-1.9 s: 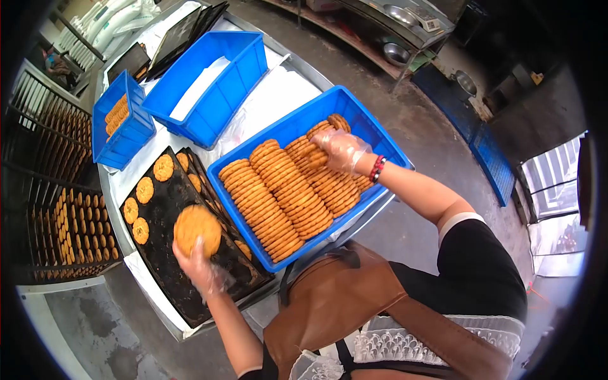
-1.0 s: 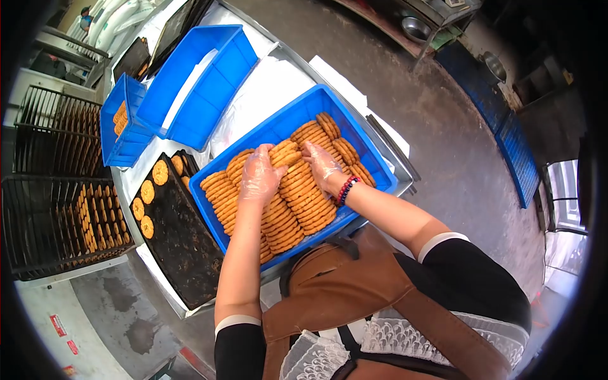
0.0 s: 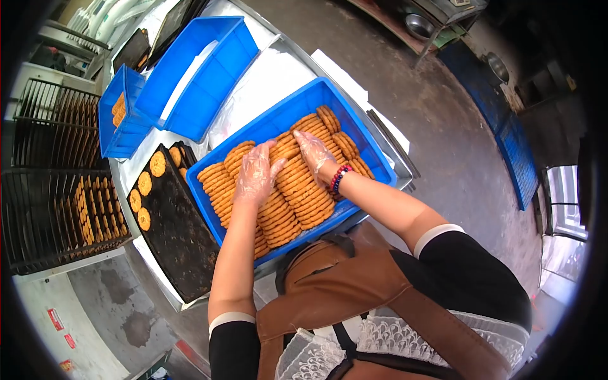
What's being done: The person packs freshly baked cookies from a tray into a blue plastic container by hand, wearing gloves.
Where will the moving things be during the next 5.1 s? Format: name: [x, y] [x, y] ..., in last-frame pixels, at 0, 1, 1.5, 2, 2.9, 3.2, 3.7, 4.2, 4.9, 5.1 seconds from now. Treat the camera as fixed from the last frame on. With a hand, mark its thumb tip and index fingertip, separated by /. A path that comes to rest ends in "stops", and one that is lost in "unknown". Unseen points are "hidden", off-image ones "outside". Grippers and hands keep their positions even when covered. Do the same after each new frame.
round golden cookie: [143, 219] [143, 219] [143, 219] [143, 219] [142, 219] [144, 217] [144, 215] [143, 198] [142, 202] [140, 207]
left hand: [282, 160]/[271, 144] [297, 166]/[271, 140] [290, 159]/[265, 140] [284, 160]/[267, 147] [145, 221]/[140, 230] [149, 220]/[135, 228] [150, 221]/[132, 218] [137, 197]/[133, 200] [138, 204]/[131, 202] [141, 212]/[132, 206]
right hand: [287, 150]/[297, 134] [293, 144]/[301, 148] [295, 143]/[302, 145] [280, 151]/[294, 140] [264, 159]/[264, 145] [265, 156]/[267, 141] [275, 170]/[278, 153] [271, 188]/[274, 169] [254, 202]/[259, 186] [269, 202]/[275, 188]

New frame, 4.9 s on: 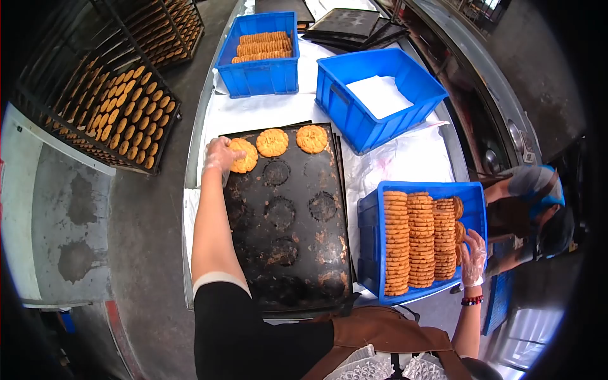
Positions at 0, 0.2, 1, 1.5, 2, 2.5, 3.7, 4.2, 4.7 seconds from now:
round golden cookie: [241, 156] [247, 162] [298, 149] [318, 140] [437, 171] [453, 204] [445, 205] hidden hidden
round golden cookie: [242, 159] [248, 165] [297, 151] [316, 141] [434, 172] [451, 205] hidden hidden hidden
round golden cookie: [273, 142] [273, 142] [299, 152] [317, 143] [435, 174] [452, 207] hidden hidden hidden
round golden cookie: [312, 139] [312, 139] [312, 139] [321, 145] [432, 175] [450, 209] hidden hidden hidden
left hand: [242, 155]/[228, 145] [253, 170]/[240, 153] [300, 158]/[290, 137] [321, 139]/[299, 123] [438, 182]/[439, 156] [450, 211]/[455, 193] [452, 208]/[445, 193] [455, 208]/[448, 194] [443, 252]/[440, 242]
right hand: [462, 247]/[464, 237] [462, 251]/[464, 243] [453, 260]/[455, 251] [464, 267]/[469, 257] [464, 226]/[461, 224] [452, 210]/[444, 208] [451, 200]/[447, 197] stops

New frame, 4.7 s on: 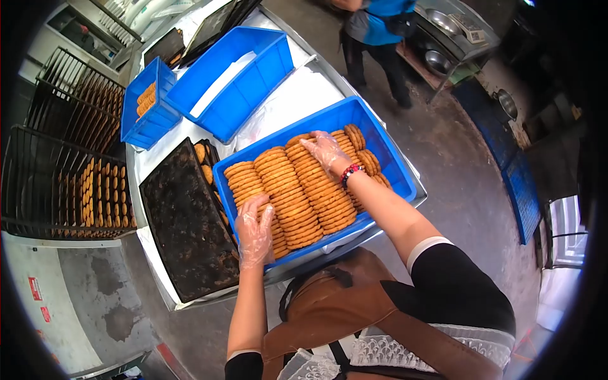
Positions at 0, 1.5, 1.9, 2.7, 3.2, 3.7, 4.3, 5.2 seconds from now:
blue plastic crate of cookies: [312, 185] [312, 185] [312, 185] [308, 187] [304, 196] [304, 201] [311, 194] [311, 195]
black baking tray: [188, 223] [162, 237] [146, 197] [443, 153] [397, 176] [395, 174] hidden hidden
left hand: [271, 208]/[267, 198] [143, 301]/[141, 285] [185, 322]/[169, 305] [252, 238]/[231, 245] [254, 239]/[234, 244] [254, 240]/[235, 244] [257, 237]/[237, 240] [291, 140]/[289, 137]
right hand: [301, 142]/[313, 134] [173, 304]/[175, 304] [214, 335]/[211, 334] [460, 165]/[456, 157] [410, 178]/[410, 175] [404, 161]/[404, 161] [320, 135]/[327, 137] [320, 126]/[316, 134]

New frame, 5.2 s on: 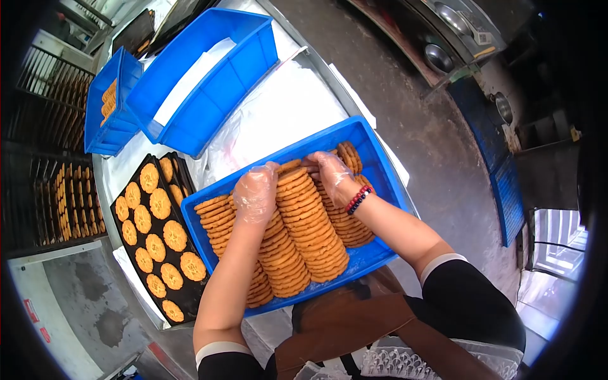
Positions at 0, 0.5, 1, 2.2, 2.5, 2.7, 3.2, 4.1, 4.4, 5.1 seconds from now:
round golden cookie: [193, 266] [193, 266] [193, 266] [193, 266] [193, 266] [193, 266] [193, 266] [183, 274] [249, 197] [286, 168]
left hand: [274, 174]/[271, 168] [274, 178]/[271, 171] [275, 174]/[275, 167] [284, 188]/[280, 174] [280, 185]/[279, 174] [281, 181]/[280, 172] [281, 180]/[279, 171] [180, 275]/[177, 274] [235, 196]/[223, 181] [268, 177]/[265, 171]
right hand: [311, 153]/[305, 159] [305, 155]/[299, 160] [306, 152]/[300, 157] [316, 175]/[308, 173] [307, 173]/[299, 171] [303, 174]/[298, 172] [293, 185]/[297, 163] [295, 164]/[291, 166] [295, 165]/[291, 166] [302, 164]/[297, 164]

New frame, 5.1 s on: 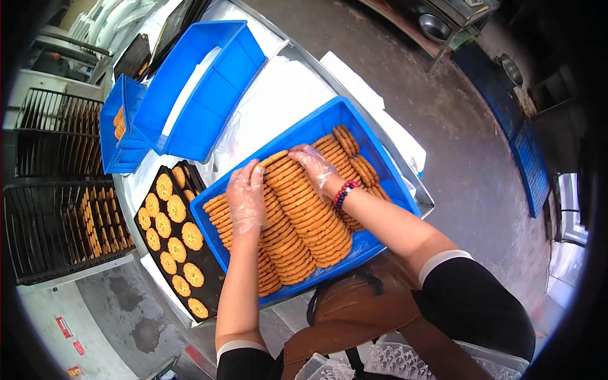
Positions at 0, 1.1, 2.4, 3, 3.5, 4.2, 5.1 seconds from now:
blue plastic crate of cookies: [306, 203] [306, 203] [306, 203] [316, 191] [329, 168] [303, 202] [303, 202]
round golden cookie: [194, 275] [194, 275] [194, 275] [194, 275] [202, 282] [184, 289] [199, 296]
round golden cookie: [181, 285] [181, 285] [181, 285] [181, 285] [181, 285] [185, 291] [200, 297]
left hand: [258, 169]/[256, 165] [270, 174]/[259, 165] [191, 292]/[179, 293] [201, 280]/[177, 276] [206, 285]/[190, 279] [187, 289]/[173, 288] [201, 298]/[190, 293]
right hand: [289, 153]/[289, 154] [280, 163]/[300, 154] [298, 171]/[310, 158] [397, 187]/[411, 170] [414, 175]/[419, 162] [251, 246]/[239, 233] [278, 254]/[268, 243]

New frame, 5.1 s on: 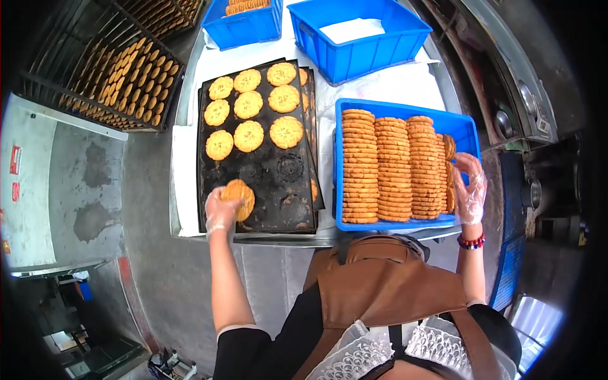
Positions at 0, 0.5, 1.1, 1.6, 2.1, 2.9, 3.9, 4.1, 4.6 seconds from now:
round golden cookie: [237, 199] [254, 139] [286, 136] [288, 140] [420, 190] [468, 199] [458, 187] [462, 190] [458, 188]
round golden cookie: [286, 132] [286, 132] [283, 140] [282, 141] [404, 197] hidden hidden hidden hidden
round golden cookie: [219, 145] [219, 145] [219, 145] [219, 145] [219, 145] [225, 144] [215, 88] [220, 86] [230, 86]
round golden cookie: [217, 112] [217, 112] [217, 112] [217, 112] [217, 112] [217, 112] [215, 91] [220, 89] [231, 89]
left hand: [241, 203]/[227, 191] [252, 138]/[238, 131] [281, 136]/[277, 125] [286, 135]/[268, 118] [414, 194]/[422, 163] [231, 143]/[211, 145] [216, 87]/[213, 85] [221, 80]/[216, 81] [235, 87]/[226, 85]
right hand: [455, 171]/[457, 159] [430, 183]/[432, 173] [398, 194]/[399, 179] [420, 201]/[423, 191] [425, 191]/[418, 158] [475, 198]/[480, 181] [459, 189]/[473, 170] [463, 193]/[477, 175] [461, 187]/[472, 169]

